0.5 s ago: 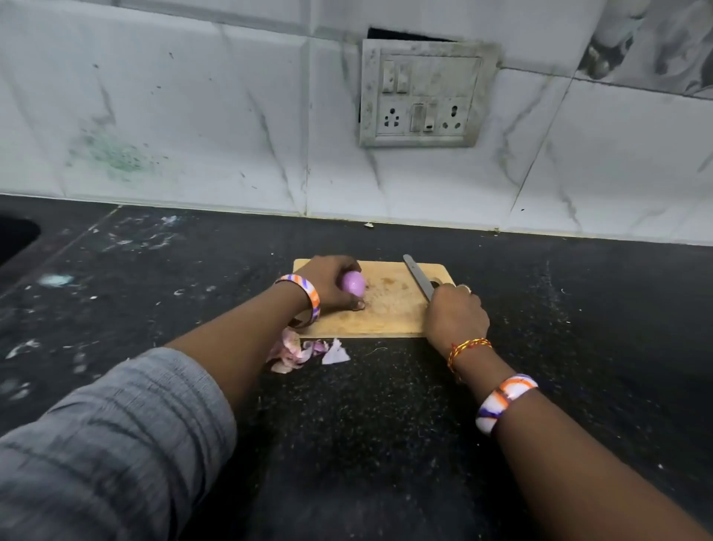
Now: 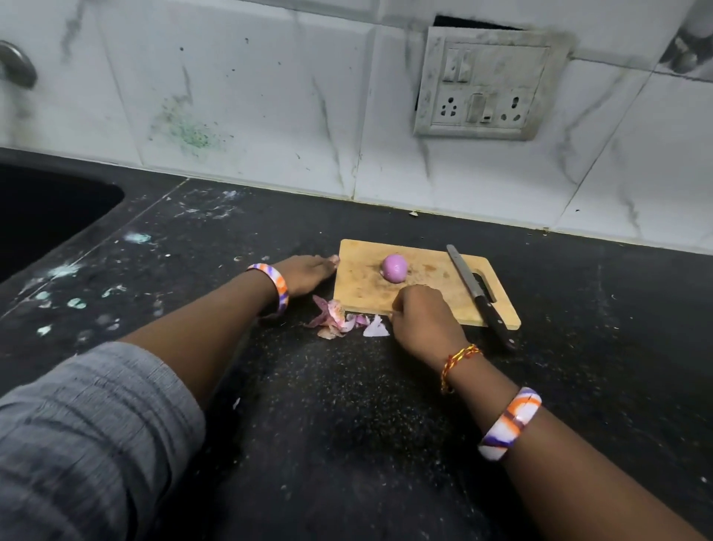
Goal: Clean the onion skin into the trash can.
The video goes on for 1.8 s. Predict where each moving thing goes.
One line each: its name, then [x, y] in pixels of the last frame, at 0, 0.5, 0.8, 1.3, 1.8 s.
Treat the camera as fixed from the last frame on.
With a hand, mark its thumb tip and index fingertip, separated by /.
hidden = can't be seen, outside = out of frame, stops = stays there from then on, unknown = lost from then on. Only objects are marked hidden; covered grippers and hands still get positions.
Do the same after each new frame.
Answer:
bunch of pink onion skins: [343, 321] [322, 307] [309, 298] [284, 281] [298, 269]
left hand: [339, 257]/[327, 260] [354, 321]/[337, 299] [342, 326]/[338, 307] [292, 265]/[295, 268] [299, 237]/[304, 261]
right hand: [401, 310]/[396, 312] [382, 304]/[373, 296] [420, 300]/[405, 299] [398, 315]/[383, 305] [365, 338]/[346, 337]

